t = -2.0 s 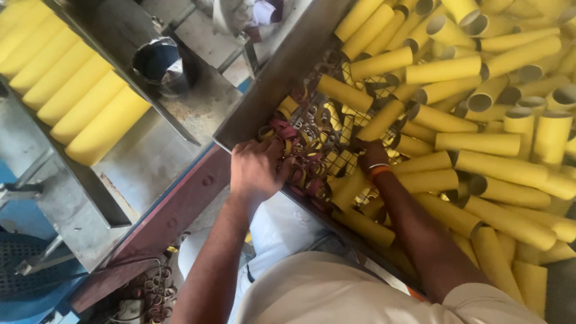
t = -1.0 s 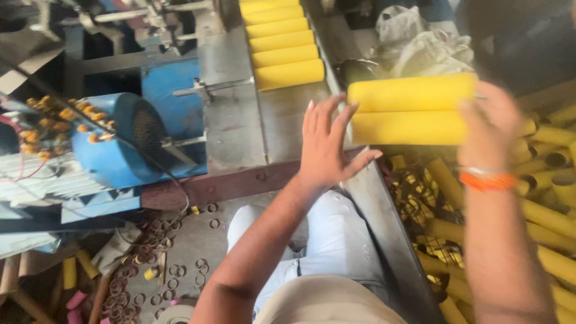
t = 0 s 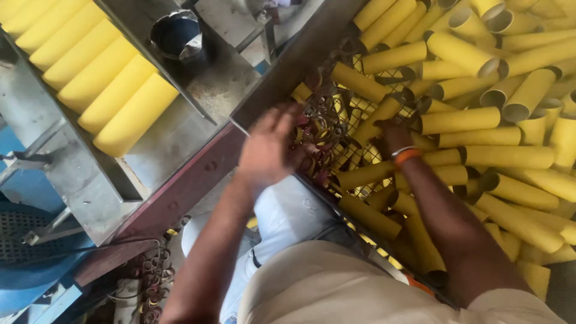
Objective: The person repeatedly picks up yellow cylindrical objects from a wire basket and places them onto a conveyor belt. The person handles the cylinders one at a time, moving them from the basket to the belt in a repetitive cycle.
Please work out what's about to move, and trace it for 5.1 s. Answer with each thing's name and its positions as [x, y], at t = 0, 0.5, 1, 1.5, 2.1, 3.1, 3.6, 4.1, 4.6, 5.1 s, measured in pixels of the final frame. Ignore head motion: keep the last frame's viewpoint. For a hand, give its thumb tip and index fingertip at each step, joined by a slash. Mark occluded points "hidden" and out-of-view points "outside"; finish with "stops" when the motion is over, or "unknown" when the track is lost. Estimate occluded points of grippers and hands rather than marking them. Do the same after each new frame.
pair of yellow tubes: [373, 112] [368, 104] [364, 92] [334, 68] [160, 120] [118, 79] stops
pair of yellow tubes: hidden hidden hidden hidden hidden [349, 182] [342, 174] [403, 173] [263, 87] [170, 108]
left hand: [310, 147]/[296, 101] [318, 152]/[308, 131] [337, 154]/[321, 142] [290, 173]/[283, 162] [196, 141]/[143, 95] [320, 154]/[316, 126] [323, 148]/[320, 122] [328, 155]/[314, 149] [258, 152]/[201, 112] [183, 118]/[156, 83]
right hand: [370, 141]/[375, 123] [399, 102]/[402, 103] [397, 91]/[394, 88] [401, 62]/[409, 28] [213, 87]/[197, 81] [356, 165]/[368, 158] [359, 160]/[366, 146] [421, 161]/[429, 151] [319, 50]/[326, 3] [261, 116]/[255, 107]

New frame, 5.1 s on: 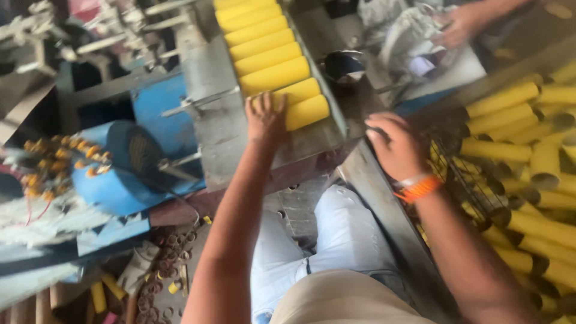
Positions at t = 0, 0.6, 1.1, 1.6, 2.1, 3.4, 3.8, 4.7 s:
pair of yellow tubes: [292, 103] [266, 66] [266, 66] [266, 66] [266, 66] [266, 66] hidden hidden
pair of yellow tubes: hidden hidden [442, 216] [457, 173] [370, 110] [267, 78] stops
pair of yellow tubes: hidden hidden hidden hidden hidden [454, 186] [436, 185] [290, 119]
left hand: [287, 117]/[286, 82] [413, 192]/[417, 162] [421, 179]/[418, 161] [431, 199]/[435, 179] [341, 156]/[306, 100] [414, 183]/[412, 162] [412, 186]/[410, 167] [305, 152]/[288, 92]
right hand: [373, 133]/[372, 124] [433, 222]/[442, 214] [394, 246]/[395, 240] [456, 198]/[459, 191] [419, 103]/[422, 94] [463, 192]/[489, 183] [464, 174]/[465, 172] [318, 96]/[320, 96]

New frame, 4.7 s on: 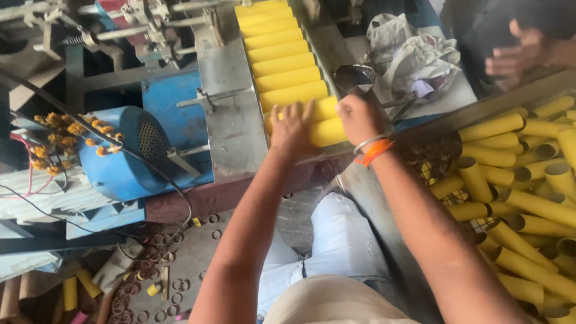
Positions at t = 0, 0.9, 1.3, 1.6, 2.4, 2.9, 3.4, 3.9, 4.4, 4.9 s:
pair of yellow tubes: [311, 123] [288, 95] [288, 95] [288, 95] [288, 95] [288, 95] hidden hidden hidden hidden
pair of yellow tubes: hidden [449, 198] [440, 197] [446, 183] [310, 133] [293, 110] stops
pair of yellow tubes: hidden hidden hidden hidden hidden [453, 195] [438, 206] [450, 182] [494, 191] [325, 117]
left hand: [321, 155]/[312, 98] [425, 204]/[422, 179] [428, 193]/[425, 178] [439, 195]/[432, 184] [330, 166]/[319, 103] [378, 179]/[376, 130] [408, 208]/[402, 185] [413, 199]/[404, 185] [421, 208]/[425, 195] [330, 156]/[310, 110]
right hand: [340, 104]/[342, 104] [420, 212]/[438, 196] [408, 208]/[407, 205] [426, 201]/[428, 188] [359, 132]/[340, 119] [403, 209]/[406, 201] [442, 210]/[466, 201] [467, 189]/[477, 187] [530, 199]/[541, 191] [361, 106]/[363, 86]

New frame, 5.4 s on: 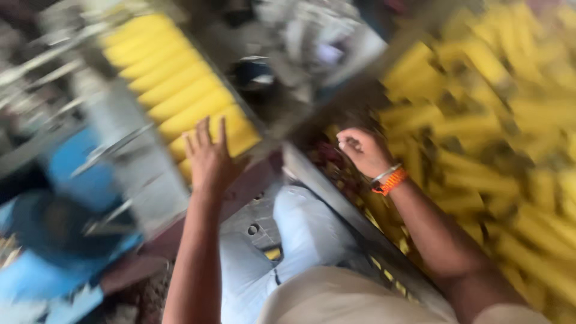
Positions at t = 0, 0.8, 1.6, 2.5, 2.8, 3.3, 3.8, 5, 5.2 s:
pair of yellow tubes: [216, 144] [187, 125] [187, 125] [187, 125] [187, 125] hidden hidden hidden hidden
pair of yellow tubes: hidden [397, 115] [390, 137] [213, 152] [192, 141] stops
yellow tube: hidden hidden hidden hidden hidden [389, 207] [312, 85] [204, 47] [241, 52]
left hand: [251, 157]/[223, 116] [370, 186]/[367, 176] [371, 184]/[369, 165] [235, 171]/[198, 132] [258, 166]/[226, 124] [333, 172]/[326, 157] [342, 189]/[331, 172] [342, 194]/[337, 171] [342, 191]/[335, 168]
right hand: [344, 146]/[343, 138] [372, 142]/[386, 135] [414, 131]/[413, 122] [247, 121]/[244, 116] [362, 147]/[362, 141] [380, 183]/[377, 177] [389, 57]/[388, 47] outside [298, 8]/[297, 5]

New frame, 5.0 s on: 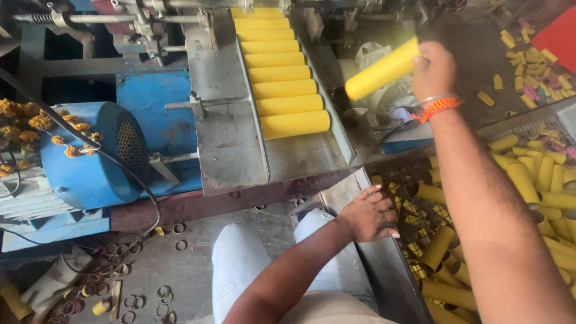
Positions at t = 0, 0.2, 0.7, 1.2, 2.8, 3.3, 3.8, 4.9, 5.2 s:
yellow tube: [383, 69] [386, 86] [306, 121] [297, 115] [297, 115] [297, 115] [297, 115] hidden hidden
pair of yellow tubes: hidden hidden hidden [431, 228] hidden [305, 104] [286, 95] stops
pair of yellow tubes: hidden hidden hidden hidden hidden hidden [424, 221] [424, 227] [356, 141]
left hand: [397, 237]/[394, 217] [397, 235]/[393, 214] [391, 232]/[393, 209] [378, 213]/[370, 203] outside outside [416, 243]/[410, 240] [417, 228]/[407, 217] [356, 181]/[355, 116]
right hand: [418, 59]/[418, 53] [421, 77]/[421, 75] [336, 103]/[340, 107] [409, 233]/[405, 230] unknown

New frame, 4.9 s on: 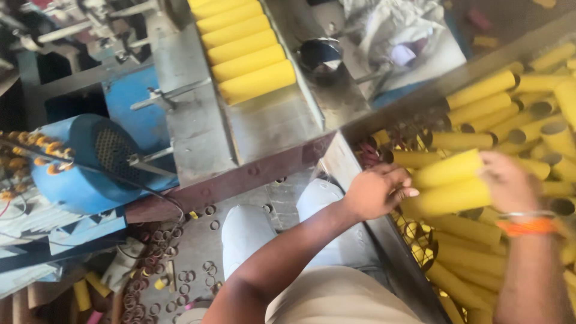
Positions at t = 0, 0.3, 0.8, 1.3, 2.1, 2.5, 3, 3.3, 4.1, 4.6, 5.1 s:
pair of yellow tubes: [447, 184] [334, 109] [277, 118] [259, 83] [259, 83] [259, 83] [259, 83] hidden hidden hidden hidden
pair of yellow tubes: hidden hidden hidden [459, 170] [423, 168] [399, 95] [283, 121] [249, 98] stops
yellow tube: hidden hidden hidden hidden hidden hidden hidden hidden [453, 190] [463, 224] [345, 142]
left hand: [417, 192]/[406, 181] [341, 152]/[321, 84] [311, 152]/[299, 94] [407, 173]/[401, 151] [411, 176]/[406, 161] [363, 172]/[332, 116] [293, 155]/[276, 97] [388, 185]/[389, 146] [392, 195]/[374, 181] [396, 197]/[390, 177] [348, 146]/[357, 111]
right hand: [478, 171]/[480, 154] [378, 95]/[379, 75] [419, 135]/[423, 133] [420, 187]/[430, 177] [435, 155]/[431, 151] [458, 96]/[457, 82] [364, 119]/[355, 112] [439, 195]/[438, 185] [419, 209]/[424, 203] [462, 196]/[463, 192] [399, 128]/[393, 110]

